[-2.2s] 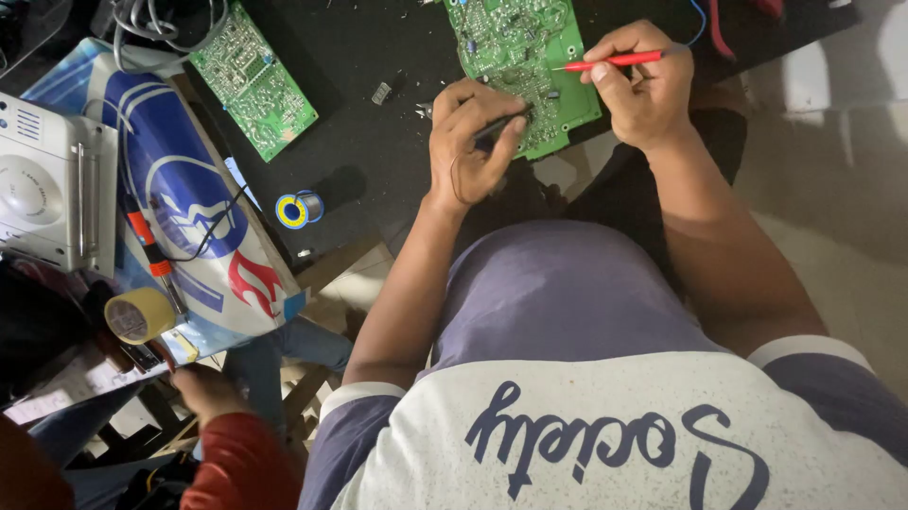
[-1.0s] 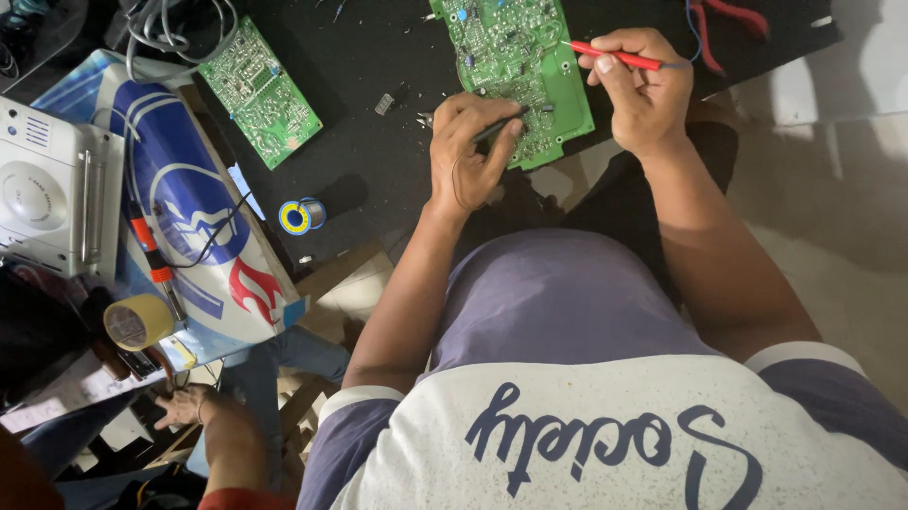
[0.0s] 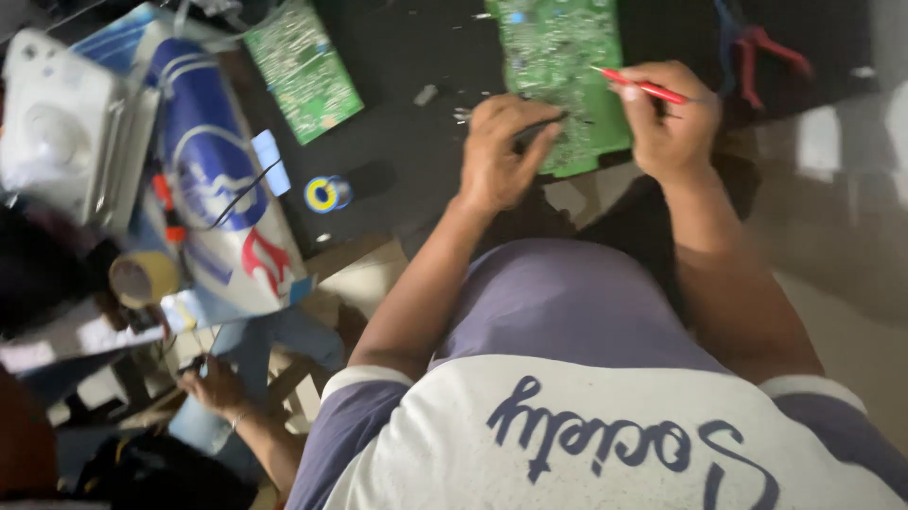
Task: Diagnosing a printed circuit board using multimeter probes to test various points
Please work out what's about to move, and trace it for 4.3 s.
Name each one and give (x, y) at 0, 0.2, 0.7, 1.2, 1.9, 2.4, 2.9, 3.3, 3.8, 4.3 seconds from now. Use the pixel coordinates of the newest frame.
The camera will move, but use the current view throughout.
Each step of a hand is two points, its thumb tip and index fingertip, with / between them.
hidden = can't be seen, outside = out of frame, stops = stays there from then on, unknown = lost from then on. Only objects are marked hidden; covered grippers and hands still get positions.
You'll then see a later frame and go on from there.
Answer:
black multimeter probe: (533, 129) (535, 127) (539, 89) (549, 59) (544, 55) (558, 50) (563, 38) (572, 34) stops
left hand: (557, 129)/(558, 114) (558, 127)/(556, 108) (556, 93)/(558, 71) (573, 55)/(568, 40) (564, 62)/(571, 46) (577, 49)/(580, 29) (587, 43)/(588, 24) (598, 41)/(600, 31) (596, 50)/(598, 34) (596, 49)/(595, 35)
right hand: (632, 82)/(624, 77) (633, 82)/(630, 74) (626, 79)/(628, 70) (623, 75)/(627, 85) (614, 76)/(614, 67) (626, 75)/(621, 64) (619, 77)/(616, 69) stops

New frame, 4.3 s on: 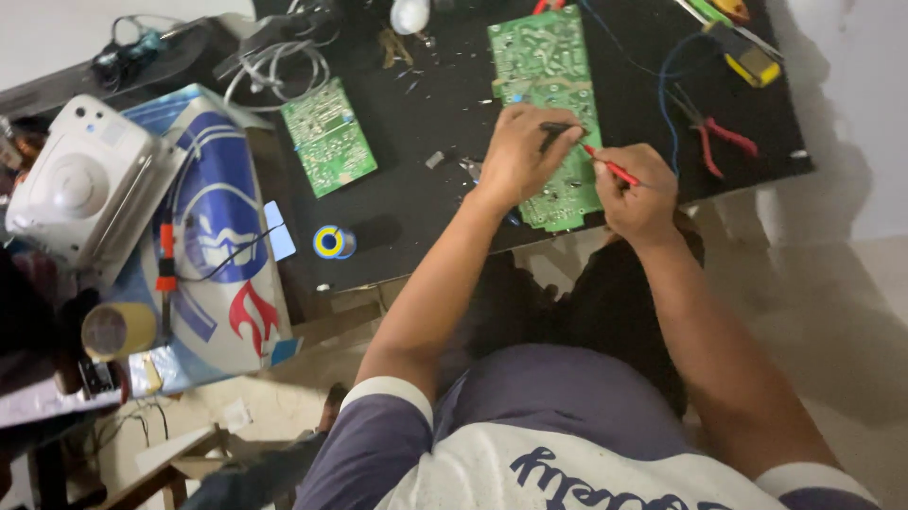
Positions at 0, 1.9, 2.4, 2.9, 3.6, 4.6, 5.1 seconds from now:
red multimeter probe: (613, 167) hidden (654, 132) (623, 163) (634, 160) (636, 155) (631, 164)
black multimeter probe: (559, 129) hidden hidden (565, 123) (545, 115) (554, 124) (540, 119)

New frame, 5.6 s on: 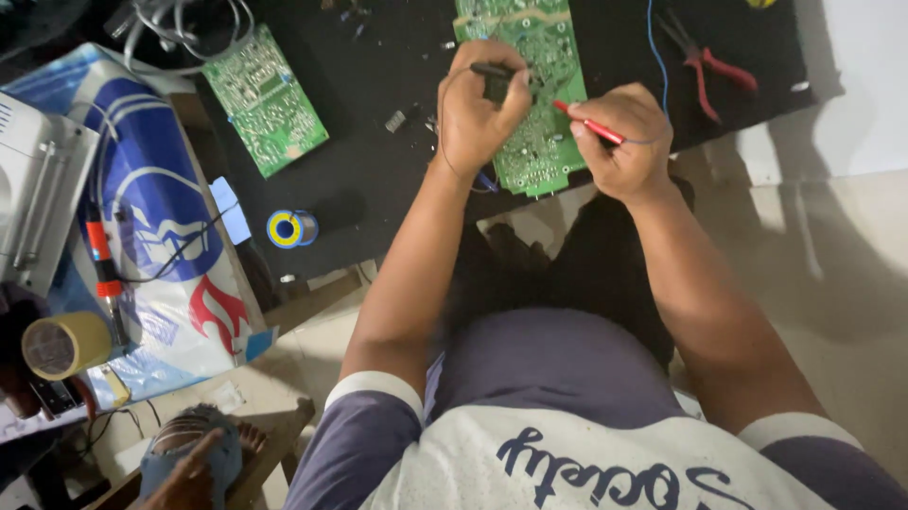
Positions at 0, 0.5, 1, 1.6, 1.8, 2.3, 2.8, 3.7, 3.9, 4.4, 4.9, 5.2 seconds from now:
black multimeter probe: (497, 72) (503, 74) (488, 65) (482, 56) (488, 66) (492, 67) (490, 63) (496, 68) (501, 68) (499, 63) (497, 63) (492, 65)
left hand: (522, 76)/(521, 67) (517, 77)/(523, 75) (500, 70)/(524, 51) (511, 71)/(511, 52) (508, 73)/(510, 70) (513, 75)/(513, 72) (514, 71)/(512, 66) (517, 80)/(517, 73) (520, 80)/(518, 71) (520, 72)/(519, 65) (518, 72)/(518, 71) (513, 76)/(515, 79)

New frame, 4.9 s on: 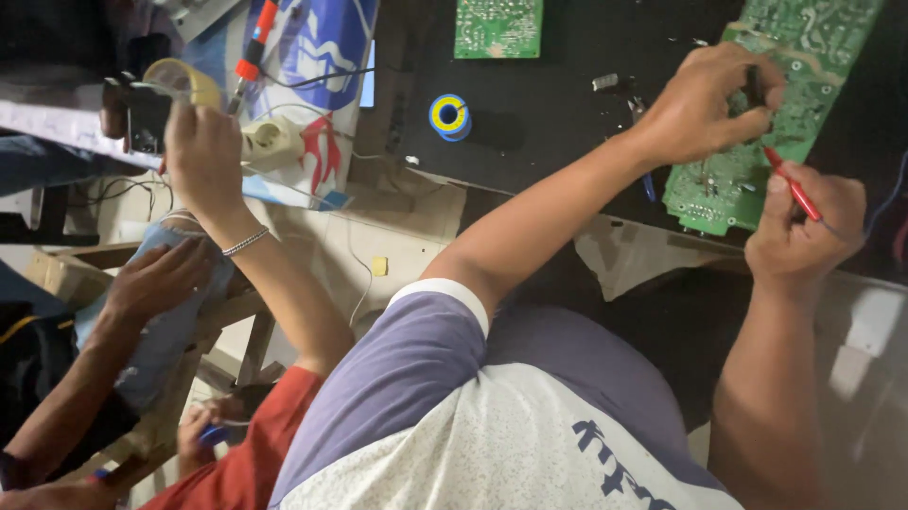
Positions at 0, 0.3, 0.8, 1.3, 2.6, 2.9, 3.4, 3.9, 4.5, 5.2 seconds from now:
red multimeter probe: (794, 187) (792, 188) (791, 187) (835, 202) (808, 199) (805, 193) (804, 191) (816, 194) (815, 197) (810, 202)
black multimeter probe: (753, 88) (752, 86) (752, 91) (754, 94) (756, 94) (757, 95) (756, 95) (761, 97) (777, 109) (772, 114)
left hand: (765, 108)/(769, 107) (763, 109)/(763, 113) (762, 116)/(769, 108) (768, 111)/(772, 105) (769, 115)/(773, 109) (772, 115)/(778, 109) (765, 117)/(774, 111) (778, 116)/(782, 108) (801, 133)/(811, 119) (801, 133)/(802, 129)
right hand: (786, 177)/(788, 169) (777, 180)/(787, 168) (780, 180)/(783, 170) (825, 195)/(822, 182) (798, 191)/(794, 178) (796, 186)/(793, 172) (796, 185)/(793, 171) (812, 186)/(806, 173) (812, 187)/(804, 175) (803, 190)/(801, 180)

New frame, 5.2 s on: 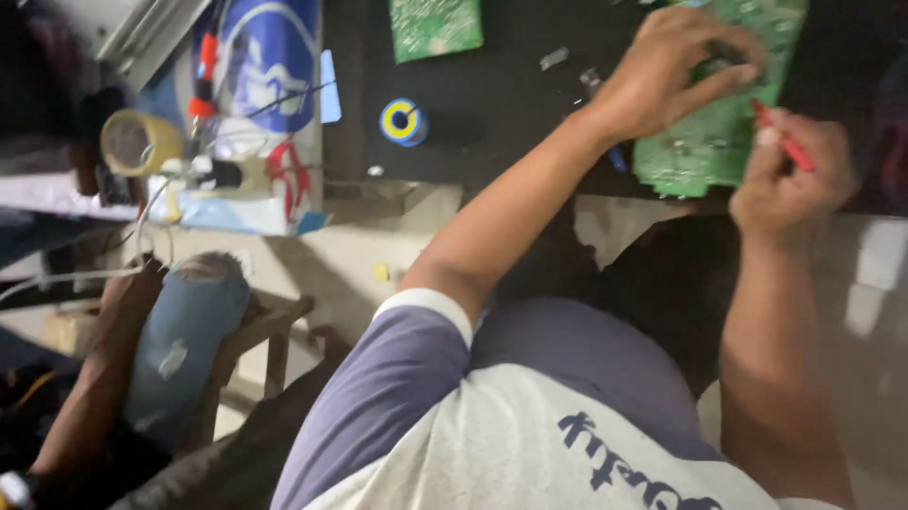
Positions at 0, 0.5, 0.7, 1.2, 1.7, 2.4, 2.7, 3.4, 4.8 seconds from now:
red multimeter probe: (785, 139) (786, 133) (787, 134) (804, 140) (804, 139) (809, 131) (805, 135) (822, 120) (804, 103)
black multimeter probe: (726, 52) (729, 44) (731, 47) (723, 35) (725, 47) (727, 43) (722, 44) (728, 20) (725, 32)
left hand: (758, 68)/(761, 63) (753, 65)/(754, 57) (758, 63)/(764, 56) (745, 50)/(748, 44) (748, 64)/(751, 56) (746, 62)/(746, 57) (745, 63)/(748, 57) (739, 48)/(757, 22) (751, 42)/(764, 21)
right hand: (774, 128)/(773, 116) (778, 123)/(778, 112) (780, 123)/(778, 111) (796, 131)/(798, 114) (799, 130)/(800, 114) (800, 127)/(798, 111) (797, 128)/(796, 112) (811, 121)/(815, 107) (801, 102)/(803, 81)

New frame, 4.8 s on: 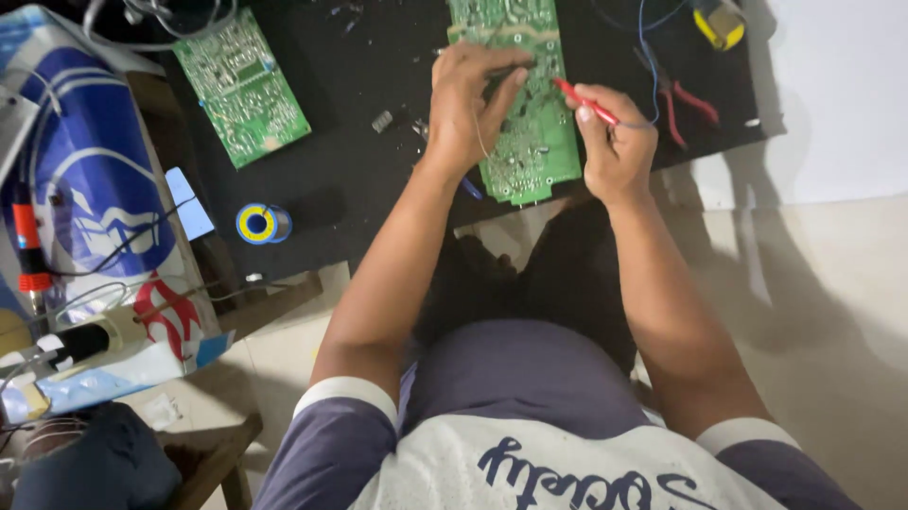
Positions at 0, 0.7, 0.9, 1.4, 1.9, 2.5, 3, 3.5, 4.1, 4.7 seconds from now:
red multimeter probe: (589, 105) (592, 101) (592, 103) (594, 105) (585, 101) (600, 104) (574, 99) (582, 98) (596, 94) (588, 85)
black multimeter probe: (505, 69) (506, 65) (501, 67) (498, 73) (501, 69) (512, 74) (484, 67) (490, 66) (489, 66) (501, 74)
left hand: (527, 73)/(530, 54) (526, 65)/(532, 52) (527, 65)/(528, 54) (523, 70)/(519, 55) (523, 70)/(529, 58) (534, 79)/(539, 63) (504, 71)/(509, 55) (516, 70)/(521, 54) (513, 73)/(513, 59) (523, 86)/(524, 68)
right hand: (586, 105)/(581, 89) (588, 102)/(582, 87) (587, 103)/(580, 90) (589, 103)/(581, 85) (586, 107)/(574, 88) (592, 111)/(584, 93) (563, 107)/(560, 90) (578, 100)/(571, 88) (591, 98)/(584, 81) (587, 95)/(580, 74)

